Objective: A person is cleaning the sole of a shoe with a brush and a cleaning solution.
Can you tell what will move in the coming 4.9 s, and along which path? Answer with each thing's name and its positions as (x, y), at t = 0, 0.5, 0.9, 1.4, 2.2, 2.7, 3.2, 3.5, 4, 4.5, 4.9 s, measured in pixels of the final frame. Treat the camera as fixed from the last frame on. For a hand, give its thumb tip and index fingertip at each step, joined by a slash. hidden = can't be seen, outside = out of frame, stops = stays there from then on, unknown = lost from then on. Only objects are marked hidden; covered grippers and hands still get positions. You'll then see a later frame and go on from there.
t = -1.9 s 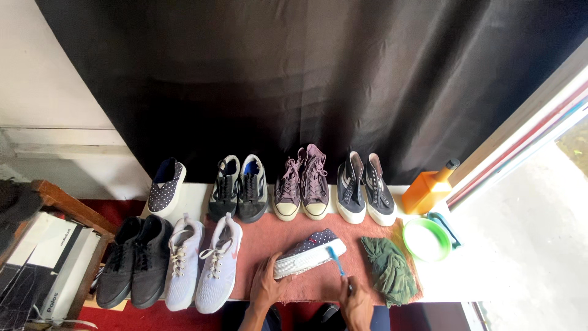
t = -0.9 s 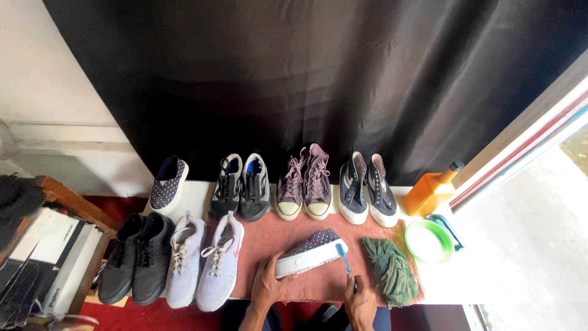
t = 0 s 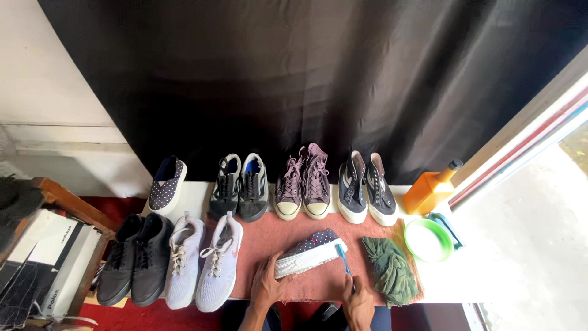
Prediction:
blue toothbrush: (346, 266) (340, 268) (350, 264) (345, 265) (335, 268) (341, 264) (338, 266) (336, 265) (330, 268) (342, 264) (333, 266)
right hand: (348, 277)/(349, 287) (343, 278)/(345, 288) (352, 274)/(353, 285) (348, 274)/(350, 282) (338, 280)/(342, 292) (343, 276)/(346, 284) (342, 277)/(343, 288) (338, 276)/(340, 285) (333, 280)/(337, 291) (343, 274)/(345, 286) (336, 279)/(339, 289)

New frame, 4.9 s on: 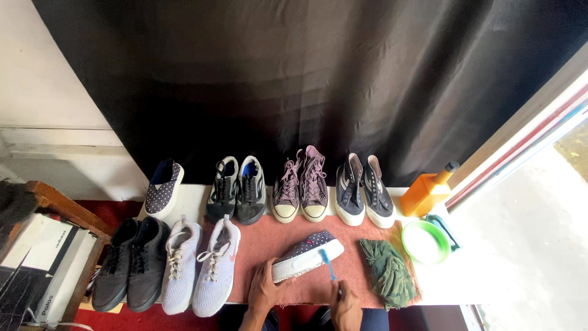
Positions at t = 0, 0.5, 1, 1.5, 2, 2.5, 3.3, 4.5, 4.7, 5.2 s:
blue toothbrush: (331, 269) (345, 266) (337, 268) (340, 266) (344, 265) (346, 265) (339, 269) (355, 262) (350, 260) (349, 257)
right hand: (333, 282)/(337, 293) (346, 279)/(349, 288) (342, 278)/(345, 291) (342, 278)/(345, 288) (347, 277)/(348, 287) (348, 276)/(351, 286) (342, 279)/(345, 288) (357, 270)/(358, 279) (353, 268)/(354, 276) (353, 266)/(355, 274)

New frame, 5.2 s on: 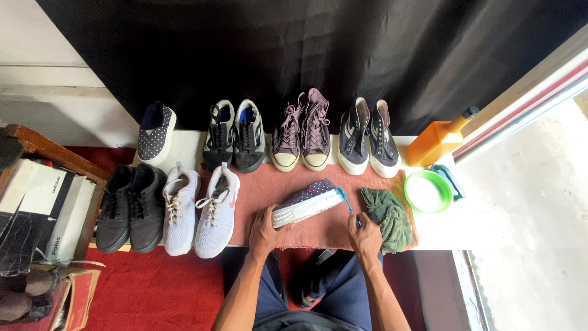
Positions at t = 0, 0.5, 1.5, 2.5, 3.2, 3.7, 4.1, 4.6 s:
blue toothbrush: (349, 206) (345, 210) (339, 211) (321, 217) (323, 217) (320, 219) (314, 220) (321, 217)
right hand: (352, 215)/(354, 222) (347, 218)/(349, 225) (342, 219)/(346, 230) (325, 228)/(329, 240) (326, 227)/(328, 236) (323, 230)/(323, 238) (318, 231)/(321, 242) (324, 227)/(327, 239)

